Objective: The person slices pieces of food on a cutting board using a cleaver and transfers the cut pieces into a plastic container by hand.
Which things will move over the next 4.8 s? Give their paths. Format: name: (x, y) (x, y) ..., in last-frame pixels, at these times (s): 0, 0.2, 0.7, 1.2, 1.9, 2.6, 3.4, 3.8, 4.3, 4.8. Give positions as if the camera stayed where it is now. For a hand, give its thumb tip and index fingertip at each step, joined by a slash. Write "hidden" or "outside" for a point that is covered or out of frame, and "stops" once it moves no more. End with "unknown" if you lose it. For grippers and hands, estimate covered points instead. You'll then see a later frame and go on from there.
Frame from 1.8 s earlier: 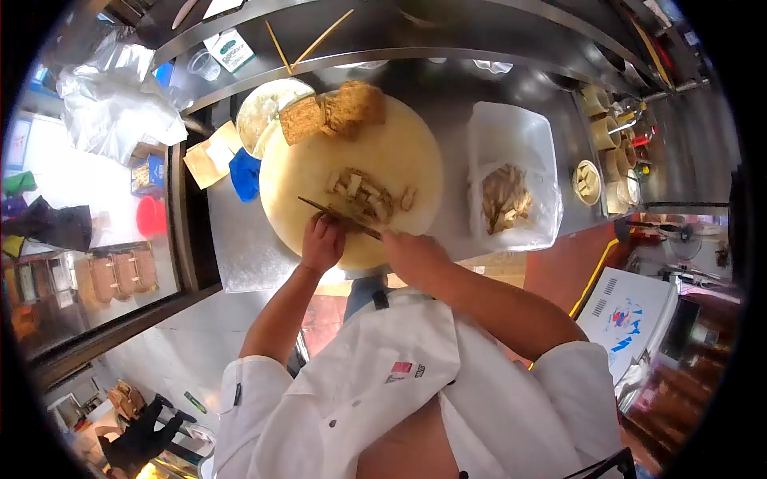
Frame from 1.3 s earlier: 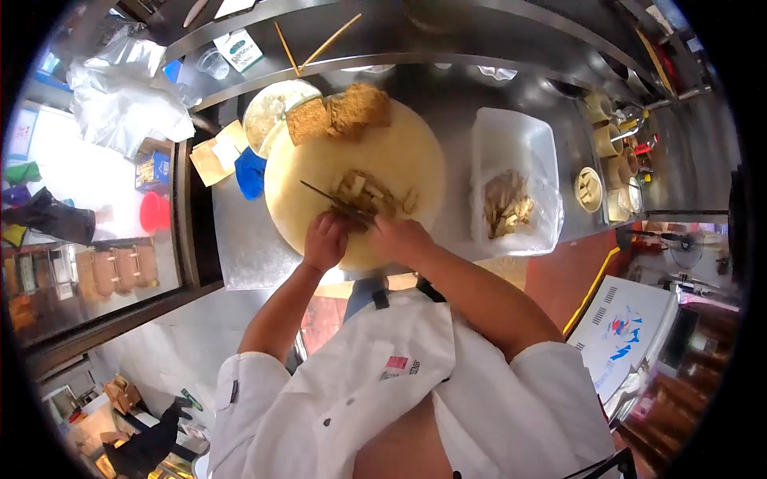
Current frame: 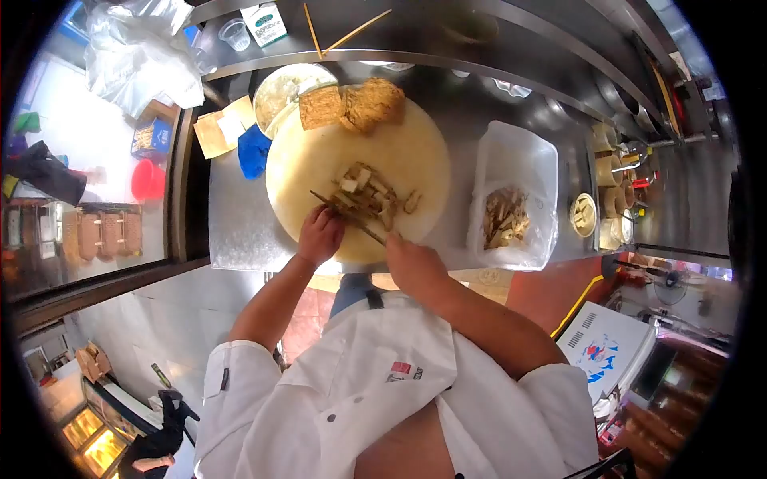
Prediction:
cleaver: (352, 218) (348, 216) (342, 200) (350, 220) (348, 206) (340, 216) (350, 192) (358, 216) (336, 230) (331, 237)
left hand: (340, 223)/(341, 220) (341, 225)/(341, 220) (340, 224)/(340, 216) (339, 225)/(340, 219) (338, 227)/(341, 219) (337, 226)/(338, 220) (329, 222)/(330, 208) (324, 235)/(328, 228) (318, 238)/(322, 231) (316, 236)/(317, 232)
right hand: (396, 258)/(396, 250) (392, 253)/(392, 248) (375, 228)/(382, 226) (390, 251)/(396, 247) (382, 234)/(389, 230) (381, 253)/(383, 248) (380, 230)/(388, 226) (384, 253)/(392, 254) (371, 264)/(379, 263) (369, 268)/(376, 267)

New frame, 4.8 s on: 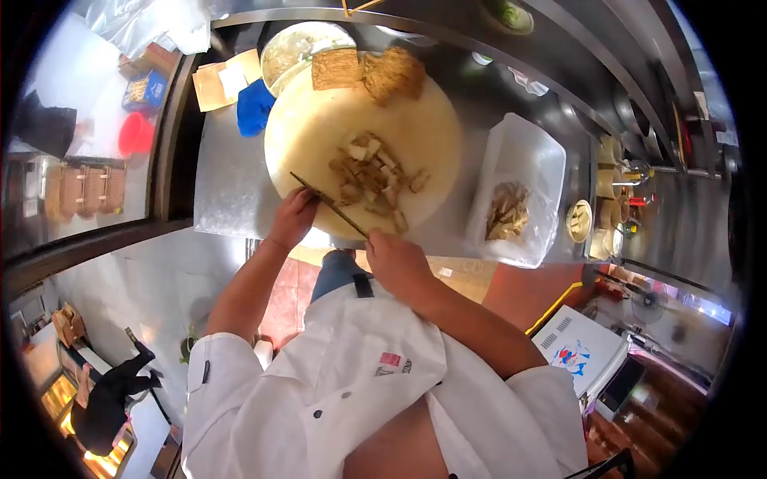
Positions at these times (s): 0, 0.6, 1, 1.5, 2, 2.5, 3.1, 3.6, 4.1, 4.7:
cleaver: (333, 207) (318, 193) (336, 165) (458, 209) (444, 196) (374, 167) (364, 172) (500, 221) (527, 247) (561, 273)
bunch of sliced fried tofu: (369, 175) (369, 175) (369, 175) (378, 170) (393, 168) (370, 159) (360, 157) (519, 210) (514, 205) (507, 210)
left hand: (313, 205)/(315, 201) (314, 205)/(317, 203) (315, 213)/(316, 205) (401, 227)/(379, 174) (395, 196)/(369, 147) (388, 184)/(379, 156) (378, 185)/(375, 163) (513, 245)/(524, 225) (515, 214)/(513, 196) (416, 171)/(381, 157)
right hand: (371, 245)/(378, 245) (356, 232)/(359, 226) (368, 208)/(372, 202) (455, 249)/(454, 256) (442, 230)/(440, 238) (380, 210)/(375, 204) (378, 220)/(370, 223) (484, 265)/(477, 264) (516, 275)/(513, 276) (548, 305)/(545, 304)

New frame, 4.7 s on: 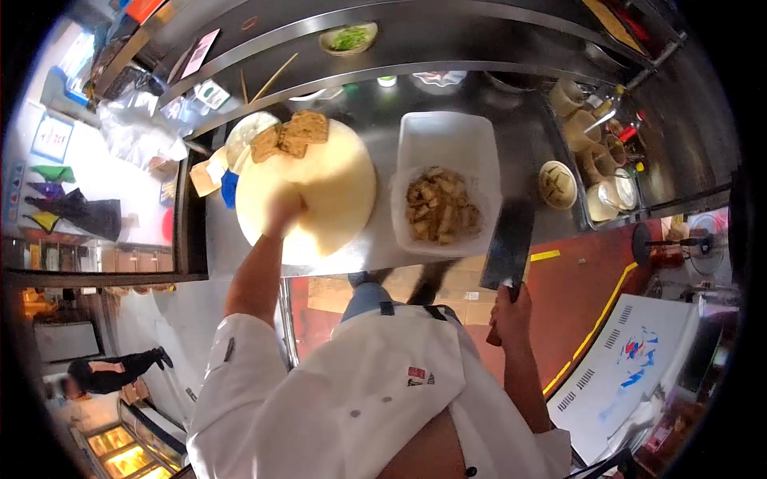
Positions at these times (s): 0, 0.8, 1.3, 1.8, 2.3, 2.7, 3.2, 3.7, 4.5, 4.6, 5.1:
cleaver: (508, 244) (505, 256) (373, 228) (349, 224) (344, 204) (274, 212) (277, 215) (303, 197) (314, 202) (305, 198) (297, 200)
brown fried tofu slab: (266, 144) (266, 144) (266, 144) (263, 151) (280, 217) (280, 217) (279, 216) (280, 215) (284, 210) stops
left hand: (312, 195)/(295, 195) (313, 192)/(311, 188) (259, 172)/(248, 150) (267, 169)/(253, 150) (281, 233)/(263, 212) (278, 232)/(275, 223) (276, 232)/(274, 223) (271, 240)/(269, 208) (291, 229)/(271, 199) (290, 235)/(274, 203) (287, 232)/(273, 206)
right hand: (501, 286)/(503, 287) (496, 295)/(497, 298) (376, 269)/(386, 270) (351, 259)/(360, 264) (355, 232)/(368, 230) (296, 232)/(305, 229) (301, 237)/(308, 233) (320, 227)/(328, 224) (329, 229)/(339, 229) (322, 224)/(330, 222) (317, 220)/(326, 221)

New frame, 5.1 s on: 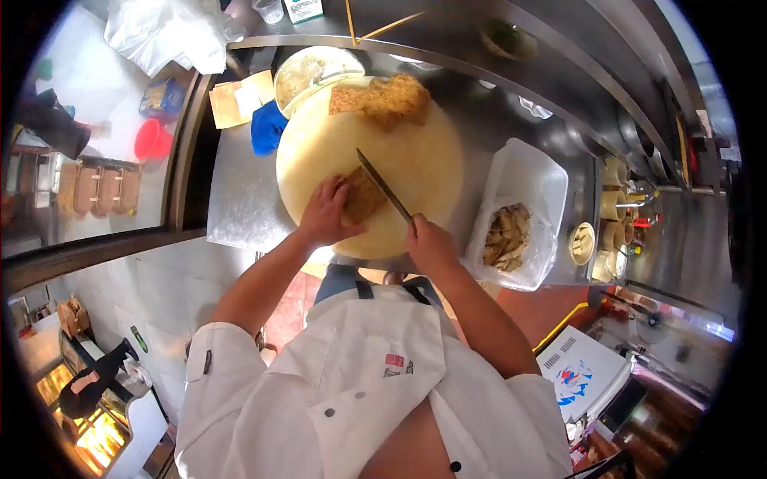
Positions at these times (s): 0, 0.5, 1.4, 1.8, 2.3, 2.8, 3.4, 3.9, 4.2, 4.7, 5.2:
cleaver: (386, 189) (378, 194) (371, 192) (368, 192) (362, 183) (360, 192) (353, 184) (351, 183) (345, 182) (343, 187) (340, 192)
left hand: (357, 222)/(347, 184) (369, 209)/(371, 196) (361, 210)/(363, 196) (356, 211)/(361, 197) (363, 213)/(365, 197) (356, 213)/(354, 206) (352, 210)/(351, 205) (357, 209)/(355, 203) (346, 218)/(349, 205) (341, 218)/(345, 209) (338, 217)/(342, 210)
right hand: (411, 226)/(416, 227) (414, 242)/(414, 233) (404, 234)/(405, 230) (400, 238)/(402, 235) (391, 230)/(391, 222) (391, 240)/(394, 230) (381, 232)/(383, 215) (381, 233)/(383, 220) (372, 231)/(374, 225) (372, 235)/(373, 226) (369, 241)/(370, 230)

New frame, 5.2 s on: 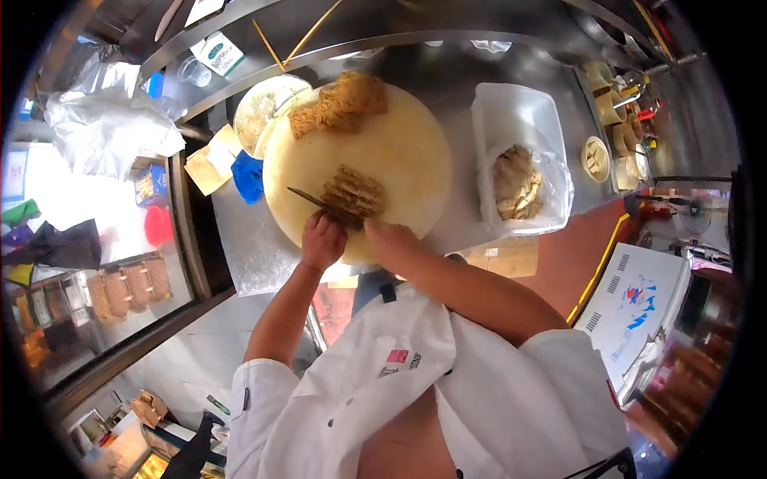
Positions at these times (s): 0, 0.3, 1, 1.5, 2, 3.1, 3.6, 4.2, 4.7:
cleaver: (331, 208) (341, 210) (338, 216) (335, 204) (353, 215) (328, 208) (431, 197) (358, 193) (412, 191)
brown fried tofu slab: (351, 198) (352, 199) (351, 198) (352, 195) (350, 199) (350, 199) (356, 194) (352, 190) (408, 188)
left hand: (342, 231)/(342, 223) (342, 229)/(343, 222) (341, 228)/(340, 224) (339, 225)/(338, 220) (337, 240)/(333, 233) (329, 242)/(327, 238) (379, 214)/(329, 188) (369, 207)/(355, 183) (434, 214)/(426, 188)
right hand: (376, 243)/(374, 232) (389, 245)/(393, 238) (394, 250)/(390, 237) (376, 231)/(381, 225) (393, 247)/(398, 243) (372, 239)/(374, 231) (443, 234)/(445, 235) (375, 231)/(374, 234) (433, 240)/(429, 248)

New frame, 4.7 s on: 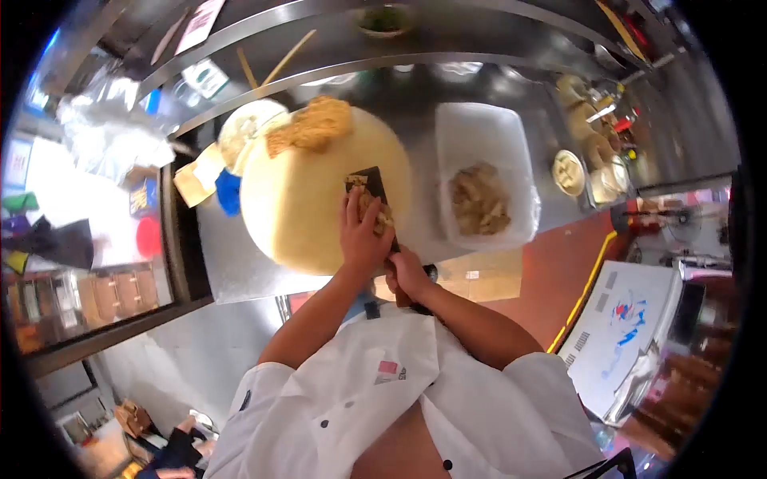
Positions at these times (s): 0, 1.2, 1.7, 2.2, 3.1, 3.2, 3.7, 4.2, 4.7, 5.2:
cleaver: (372, 206) (427, 226) (396, 224) (365, 198) (322, 199) (317, 196) (319, 202) (317, 206) (315, 209) (311, 212)
brown fried tofu slab: (368, 204) (479, 197) (479, 197) (479, 197) hidden hidden hidden hidden hidden hidden
brown fried tofu slab: (283, 139) (283, 139) (278, 150) (309, 211) (317, 205) stops
left hand: (388, 226)/(379, 201) (295, 186)/(280, 170) (282, 159)/(271, 144) (315, 223)/(307, 207) (313, 223)/(318, 207) (313, 219)/(317, 202) (317, 223)/(320, 208) (316, 228)/(317, 213) (312, 231)/(312, 217) (311, 233)/(311, 219)
right hand: (392, 253)/(388, 261) (445, 267)/(449, 265) (412, 256)/(420, 252) (391, 230)/(403, 230) (352, 222)/(361, 219) (347, 218)/(357, 216) (350, 228)/(359, 224) (347, 228)/(357, 227) (348, 231)/(357, 229) (347, 236)/(355, 234)

